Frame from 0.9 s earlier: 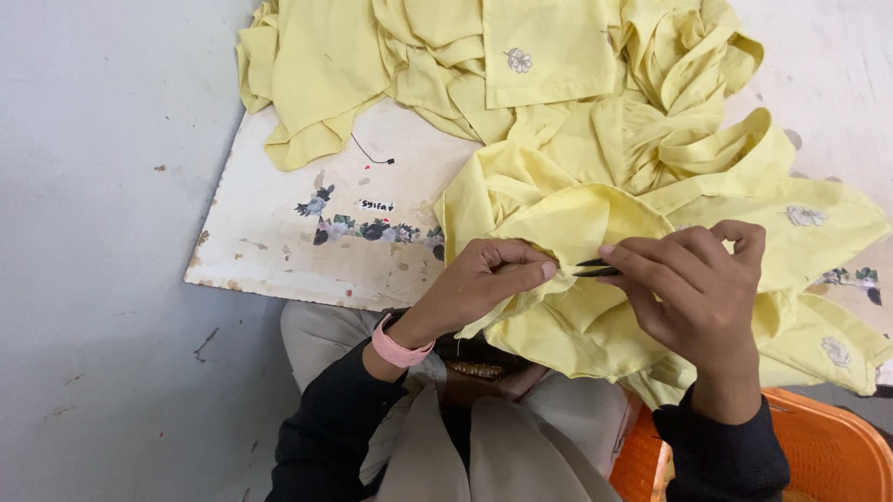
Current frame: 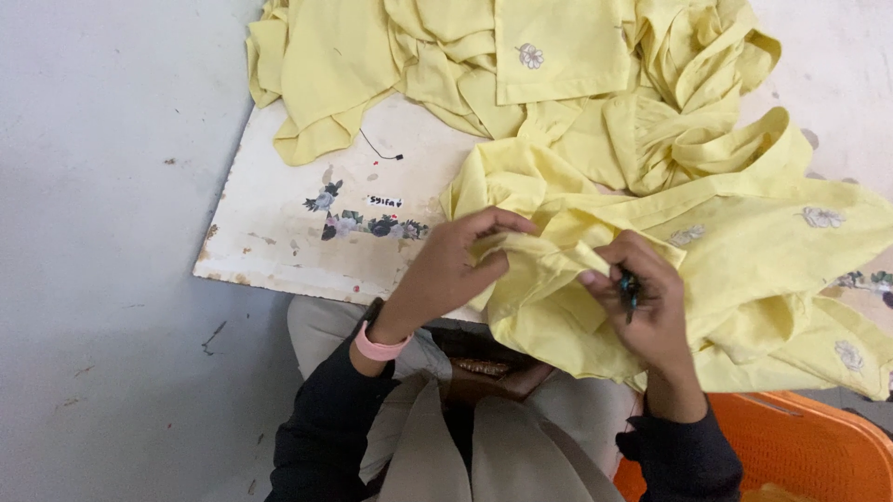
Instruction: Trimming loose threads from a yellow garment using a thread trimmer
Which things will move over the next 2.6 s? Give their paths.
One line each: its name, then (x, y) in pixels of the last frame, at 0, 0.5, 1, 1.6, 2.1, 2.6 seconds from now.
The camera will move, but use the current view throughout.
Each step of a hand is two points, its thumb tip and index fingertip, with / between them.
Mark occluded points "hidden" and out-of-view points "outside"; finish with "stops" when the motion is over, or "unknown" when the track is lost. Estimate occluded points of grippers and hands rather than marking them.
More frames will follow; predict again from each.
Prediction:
black and teal thread trimmer: (628, 290) (671, 270) (662, 240) (626, 274) (616, 285) (611, 282)
left hand: (513, 255)/(539, 229) (500, 231)/(529, 238) (518, 244)/(521, 234) (547, 257)/(540, 249) (569, 270)/(565, 260) (556, 270)/(560, 252)
right hand: (581, 268)/(590, 270) (628, 245)/(641, 273) (627, 228)/(652, 207) (584, 267)/(613, 243) (584, 264)/(588, 274) (584, 266)/(591, 277)

